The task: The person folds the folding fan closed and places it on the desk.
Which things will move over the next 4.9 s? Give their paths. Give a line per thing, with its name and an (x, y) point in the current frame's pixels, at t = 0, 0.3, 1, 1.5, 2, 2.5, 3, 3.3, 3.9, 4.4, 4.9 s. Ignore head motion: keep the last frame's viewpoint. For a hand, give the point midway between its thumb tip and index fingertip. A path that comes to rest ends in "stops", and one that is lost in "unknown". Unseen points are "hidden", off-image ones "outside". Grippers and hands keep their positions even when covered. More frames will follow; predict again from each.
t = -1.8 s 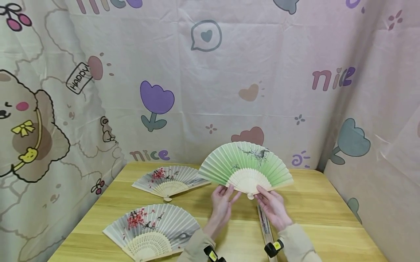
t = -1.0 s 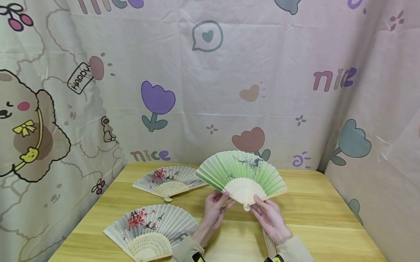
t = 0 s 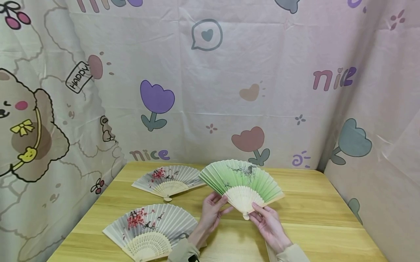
green folding fan: (241, 184) (243, 185) (242, 187) (244, 187) (245, 188) (243, 189) (241, 190) (240, 191) (239, 194) stops
left hand: (223, 195) (224, 196) (224, 195) (224, 196) (227, 199) stops
right hand: (250, 205) (251, 208) (250, 209) (252, 210) (253, 210) (249, 214) (248, 213) (247, 215) (247, 214) (245, 216) (244, 216)

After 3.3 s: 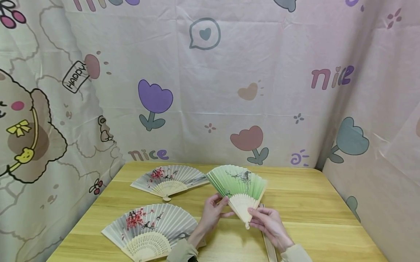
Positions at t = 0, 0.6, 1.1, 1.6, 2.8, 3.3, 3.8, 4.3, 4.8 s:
green folding fan: (239, 191) (238, 193) (238, 195) (237, 195) (236, 197) (237, 198) (237, 198) stops
right hand: (246, 214) (246, 213) (244, 216) (243, 215) (241, 221) (242, 222) (242, 222) stops

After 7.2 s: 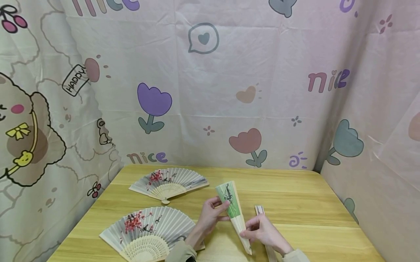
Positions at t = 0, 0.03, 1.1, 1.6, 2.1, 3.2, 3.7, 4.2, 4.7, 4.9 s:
green folding fan: (234, 213) (234, 213) (235, 216) (235, 218) (237, 220) (245, 223) (245, 225) (245, 228) (246, 231) (246, 232)
left hand: (226, 203) (226, 203) (227, 203) (227, 203) (229, 204) (236, 205) (236, 204) (236, 208) (237, 211) (237, 211)
right hand: (238, 240) (238, 240) (237, 241) (237, 242) (238, 242) (247, 240) (246, 241) (246, 245) stops

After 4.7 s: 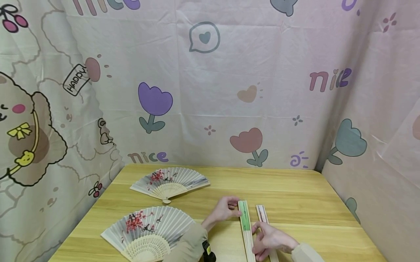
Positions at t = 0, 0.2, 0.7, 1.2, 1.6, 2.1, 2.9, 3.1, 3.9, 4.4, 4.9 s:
left hand: (238, 211) (238, 211) (237, 210) (232, 205) (222, 201) (190, 204) (126, 216) (118, 219) (112, 229) stops
right hand: (248, 247) (249, 247) (250, 245) (245, 232) (233, 222) (214, 223) (195, 232) (194, 236) (192, 241) stops

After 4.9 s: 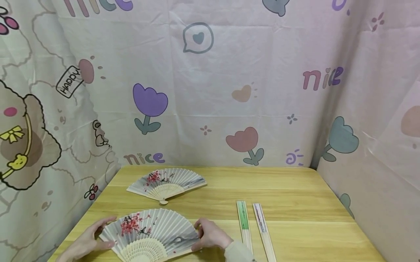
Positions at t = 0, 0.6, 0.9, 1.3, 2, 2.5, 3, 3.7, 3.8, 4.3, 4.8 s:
grey folding fan with red blossoms: (148, 236) (148, 236) (148, 235) (147, 229) (149, 220) (152, 209) (164, 199) (183, 195) (184, 193) (191, 189) (194, 190)
left hand: (108, 231) (109, 230) (106, 227) (99, 219) (96, 213) (96, 207) unknown
right hand: (188, 242) (189, 242) (189, 242) (190, 239) (191, 234) (190, 223) (194, 211) (193, 211) (195, 210) (201, 206) (204, 206)

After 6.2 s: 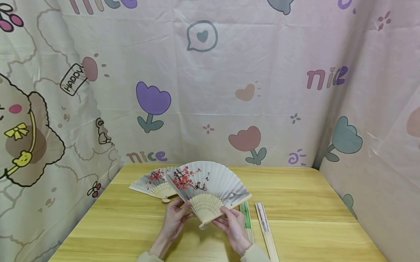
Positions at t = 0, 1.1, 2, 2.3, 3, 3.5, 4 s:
left hand: (185, 201) (189, 206) (191, 208) (192, 206) stops
right hand: (214, 209) (210, 214) (209, 216) (209, 216) (210, 216) (208, 217) (206, 220)

